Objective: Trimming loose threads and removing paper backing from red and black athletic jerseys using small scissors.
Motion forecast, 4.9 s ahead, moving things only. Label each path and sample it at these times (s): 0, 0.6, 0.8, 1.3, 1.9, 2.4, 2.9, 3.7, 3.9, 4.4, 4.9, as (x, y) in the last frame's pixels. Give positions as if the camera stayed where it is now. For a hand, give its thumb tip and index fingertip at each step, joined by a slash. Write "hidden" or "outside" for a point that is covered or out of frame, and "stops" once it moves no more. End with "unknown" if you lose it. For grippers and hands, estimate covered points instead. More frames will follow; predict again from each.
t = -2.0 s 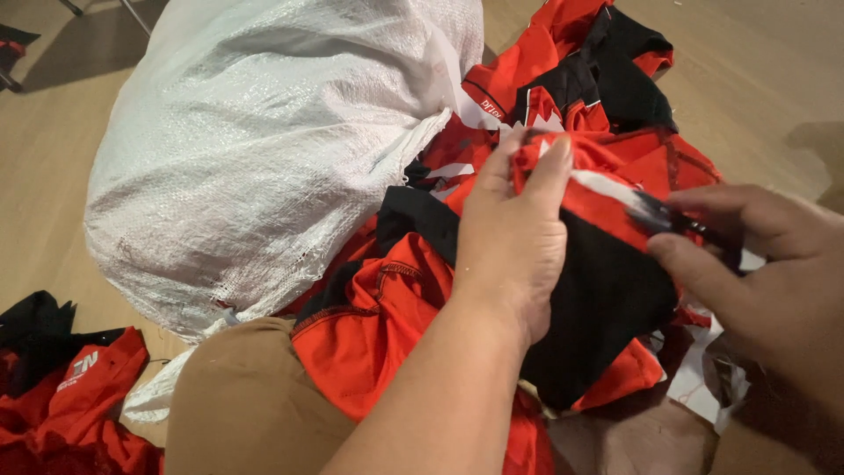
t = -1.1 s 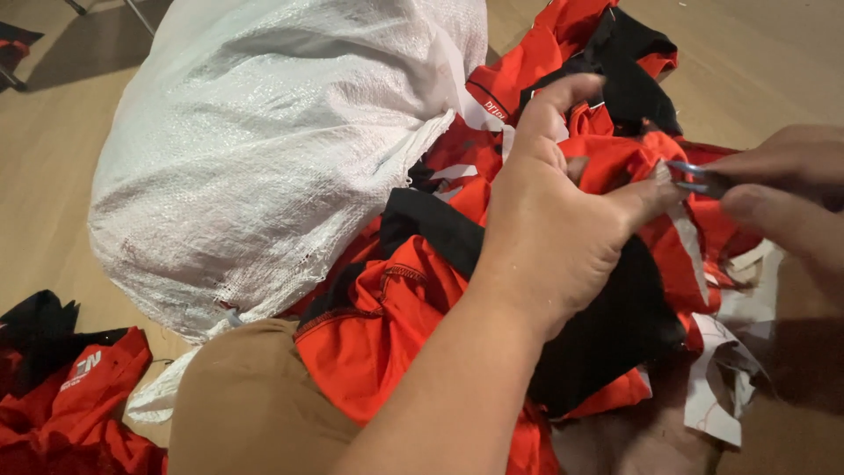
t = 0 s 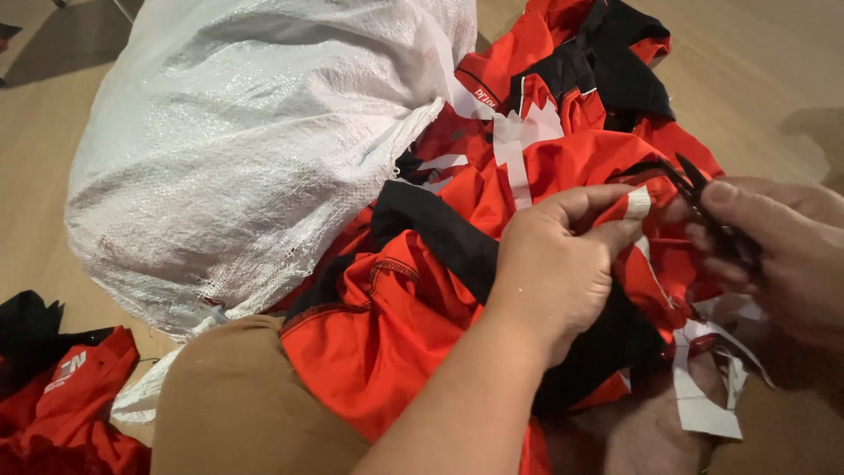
small black thread scissors: (712, 218) (686, 217) (684, 220) (739, 219) (597, 326) (597, 324) (598, 324) (595, 322) (599, 323) stops
red and black jersey: (554, 290) (555, 293) (558, 293) (557, 295) (526, 299) (524, 298) (520, 295) (516, 293) (519, 291) stops
left hand: (643, 215)/(640, 193) (660, 224)/(663, 208) (659, 227)/(664, 211) (652, 220)/(648, 207) (556, 320)/(553, 301) (556, 317)/(554, 305) (553, 314)/(554, 301) (551, 315)/(553, 301) (554, 318)/(553, 305) (551, 325)/(539, 298) (550, 325)/(543, 300)
right hand: (710, 190)/(671, 218) (699, 217)/(682, 232) (699, 224)/(679, 231) (753, 182)/(693, 217) (574, 337)/(588, 339) (572, 335)/(587, 341) (573, 334)/(586, 340) (570, 331)/(582, 338) (572, 333)/(587, 339) (573, 334)/(591, 342) (575, 335)/(589, 336)

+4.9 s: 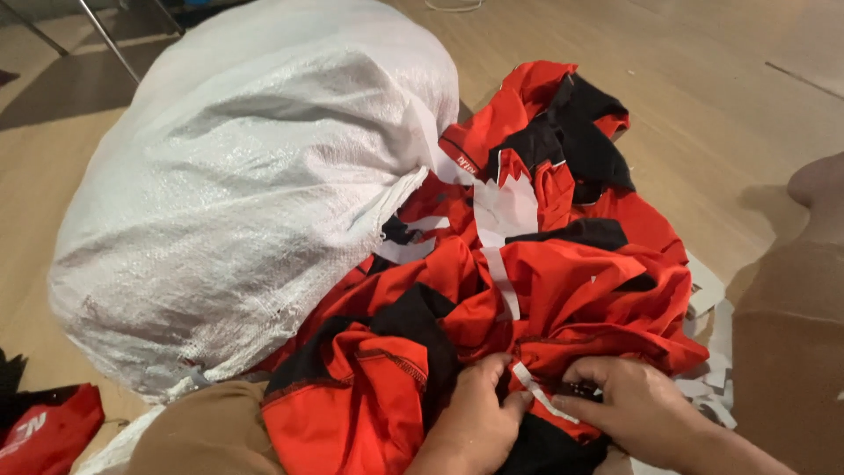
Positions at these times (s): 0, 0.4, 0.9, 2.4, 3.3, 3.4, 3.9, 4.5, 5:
small black thread scissors: (580, 391) (579, 390) (579, 390) (515, 327) (499, 227) (525, 237) (639, 242) (632, 222) (598, 240)
red and black jersey: (501, 350) (500, 348) (500, 348) (485, 349) (458, 347) (457, 338) (476, 351) (491, 322) (502, 315)
left hand: (528, 389)/(522, 362) (529, 388)/(530, 365) (529, 387)/(525, 362) (470, 307)/(493, 308) (457, 353)/(464, 334) (427, 320)/(428, 311) (417, 302)/(425, 292) (462, 228)/(468, 211) (428, 189)/(464, 197)
right hand: (554, 399)/(566, 399) (552, 398)/(564, 401) (554, 400)/(564, 401) (500, 338)/(497, 326) (469, 236)/(468, 241) (496, 246)/(487, 249) (637, 260)/(618, 262) (579, 234)/(577, 234) (550, 279)/(546, 257)

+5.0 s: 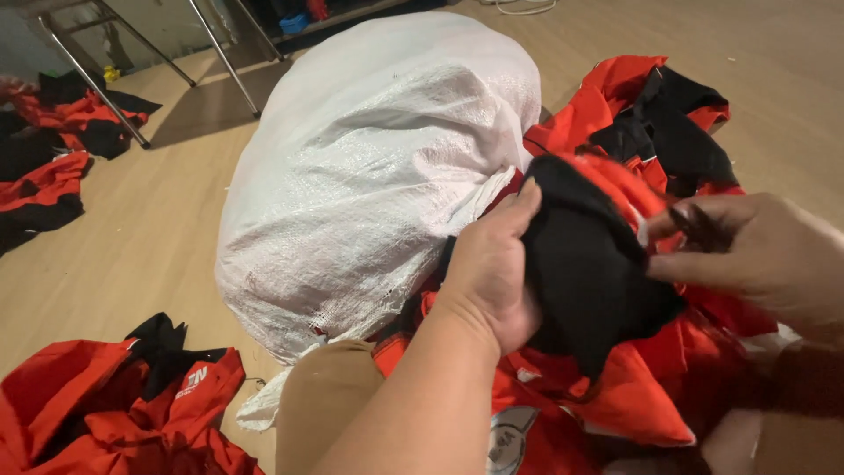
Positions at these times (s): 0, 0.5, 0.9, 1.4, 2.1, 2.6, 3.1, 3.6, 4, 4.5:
small black thread scissors: (699, 230) (830, 155) (738, 221) (724, 232) (733, 227) (744, 220) (752, 218) (816, 162) (810, 177) (800, 269)
red and black jersey: (600, 297) (612, 297) (615, 303) (621, 325) (627, 326) (627, 317) (612, 320) (630, 325) (640, 337) (611, 331)
left hand: (538, 182)/(568, 188) (563, 186)/(589, 207) (588, 234)/(558, 222) (642, 219)/(660, 236) (673, 211)/(673, 201) (635, 157)/(651, 188) (655, 237)/(669, 252) (682, 222)/(668, 259) (627, 193)/(642, 215) (731, 321)/(699, 296)
right hand: (646, 268)/(642, 247) (741, 191)/(762, 179) (693, 193)/(709, 205) (691, 189)/(686, 225) (711, 181)/(683, 220) (687, 226)/(695, 217) (701, 202)/(707, 211) (708, 184)/(728, 163) (760, 185)/(731, 190) (766, 330)/(725, 253)

